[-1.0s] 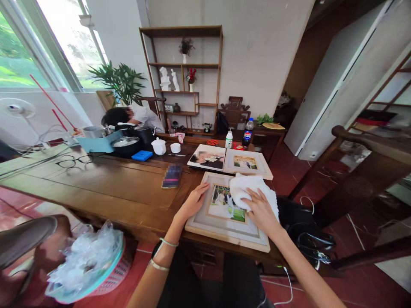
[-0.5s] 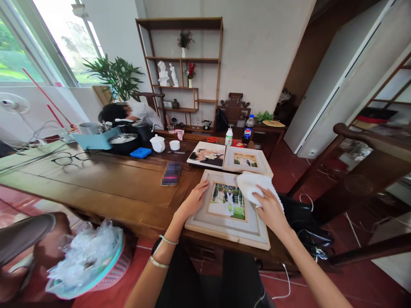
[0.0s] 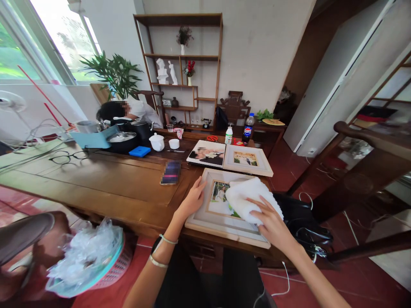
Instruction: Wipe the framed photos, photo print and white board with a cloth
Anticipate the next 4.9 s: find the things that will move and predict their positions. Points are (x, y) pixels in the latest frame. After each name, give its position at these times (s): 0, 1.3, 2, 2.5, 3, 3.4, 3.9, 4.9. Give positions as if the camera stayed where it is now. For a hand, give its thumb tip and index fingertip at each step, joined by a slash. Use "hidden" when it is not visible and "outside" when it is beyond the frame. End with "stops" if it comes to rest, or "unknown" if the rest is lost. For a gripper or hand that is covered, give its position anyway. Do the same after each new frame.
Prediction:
white cloth: (252, 198) (248, 208) (247, 219) (254, 192) (253, 197) (248, 191) (250, 194) (268, 177)
right hand: (265, 224)/(247, 217) (255, 234)/(235, 223) (252, 249)/(231, 233) (255, 208)/(244, 197) (257, 219)/(245, 209) (245, 210)/(233, 198) (251, 215)/(238, 199) (269, 187)/(264, 177)

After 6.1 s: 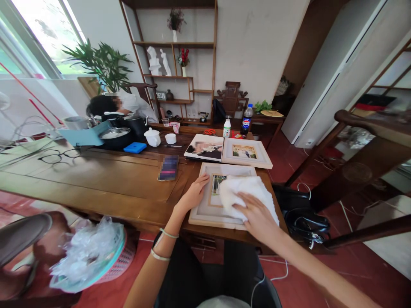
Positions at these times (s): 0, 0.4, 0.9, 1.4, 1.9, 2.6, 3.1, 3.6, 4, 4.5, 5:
white cloth: (247, 196) (252, 179) (247, 187) (250, 191) (256, 172) (245, 203) (247, 186) (249, 190) (243, 182) (237, 206) (268, 177)
right hand: (251, 219)/(232, 207) (253, 196)/(240, 185) (249, 207)/(234, 194) (250, 213)/(233, 202) (264, 187)/(245, 178) (252, 230)/(233, 216) (247, 207)/(232, 195) (253, 206)/(236, 194) (238, 197)/(226, 189) (224, 228)/(215, 219) (272, 183)/(264, 176)

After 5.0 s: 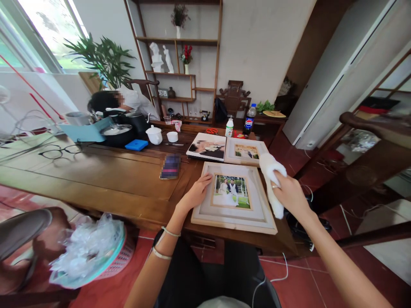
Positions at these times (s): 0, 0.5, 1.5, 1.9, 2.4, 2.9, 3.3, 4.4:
white cloth: (272, 178) (233, 167) (257, 172) (250, 193) (254, 168) (251, 211) (253, 172) (251, 180)
right hand: (276, 185)/(268, 177) (235, 181)/(222, 178) (257, 188)/(247, 176) (247, 215)/(230, 203) (253, 182)/(244, 170) (250, 234)/(229, 218) (252, 186)/(241, 174) (247, 192)/(235, 183)

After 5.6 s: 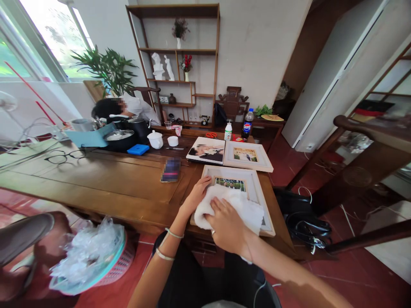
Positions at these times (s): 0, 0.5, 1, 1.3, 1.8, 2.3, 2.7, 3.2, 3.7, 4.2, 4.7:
white cloth: (229, 209) (270, 215) (228, 163) (231, 171) (255, 196) (253, 169) (248, 207) (252, 172) (244, 212) (251, 188) (247, 191)
right hand: (212, 228)/(206, 217) (268, 237)/(251, 226) (234, 178)/(220, 170) (234, 182)/(221, 178) (255, 214)/(239, 205) (251, 183)/(243, 171) (252, 232)/(230, 221) (250, 185)/(241, 175) (246, 239)/(227, 225) (246, 203)/(234, 193) (250, 208)/(236, 197)

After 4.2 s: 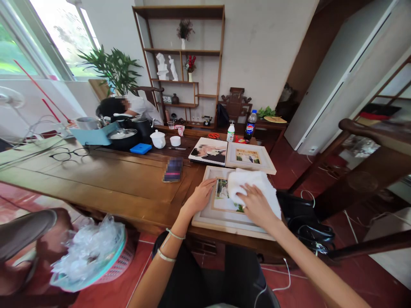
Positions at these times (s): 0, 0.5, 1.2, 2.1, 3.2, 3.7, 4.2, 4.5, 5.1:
white cloth: (253, 190) (249, 193) (239, 212) (238, 212) (232, 213) (265, 206) (226, 170) (235, 173) (250, 213)
right hand: (248, 205)/(236, 194) (252, 211)/(238, 199) (243, 238)/(224, 222) (241, 237)/(221, 221) (212, 230)/(206, 220) (270, 229)/(255, 220) (227, 180)/(215, 173) (236, 182)/(224, 179) (247, 235)/(231, 220)

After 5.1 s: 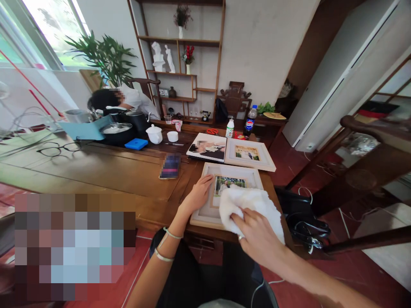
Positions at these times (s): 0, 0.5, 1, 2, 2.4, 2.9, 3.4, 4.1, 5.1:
white cloth: (250, 212) (253, 169) (246, 214) (242, 213) (244, 179) (233, 210) (258, 193) (247, 225) (238, 217)
right hand: (247, 234)/(231, 219) (252, 182)/(243, 171) (246, 237)/(227, 221) (240, 237)/(219, 221) (236, 192)/(225, 183) (220, 232)/(208, 221) (274, 210)/(254, 208) (248, 255)/(227, 238) (236, 246)/(217, 233)

